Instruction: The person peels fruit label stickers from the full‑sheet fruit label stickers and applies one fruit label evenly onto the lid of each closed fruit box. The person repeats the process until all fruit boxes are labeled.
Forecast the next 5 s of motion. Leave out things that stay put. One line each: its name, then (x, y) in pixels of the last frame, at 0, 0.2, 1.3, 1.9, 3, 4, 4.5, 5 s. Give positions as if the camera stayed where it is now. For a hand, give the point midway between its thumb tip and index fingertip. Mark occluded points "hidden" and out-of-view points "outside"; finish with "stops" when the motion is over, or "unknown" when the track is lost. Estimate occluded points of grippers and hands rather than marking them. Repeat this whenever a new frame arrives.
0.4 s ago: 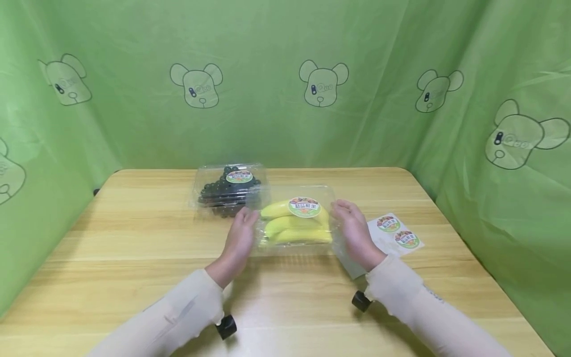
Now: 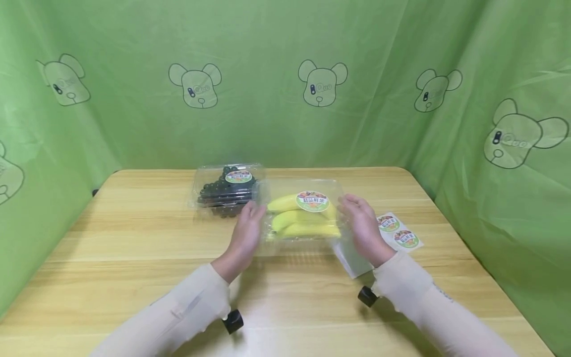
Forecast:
clear plastic box of bananas: (302, 214) (306, 211) (317, 187) (317, 180) (313, 182) (312, 186) stops
left hand: (271, 201) (275, 197) (291, 176) (292, 170) (294, 175) (300, 181) stops
right hand: (358, 197) (362, 192) (368, 175) (370, 169) (364, 175) (361, 179) stops

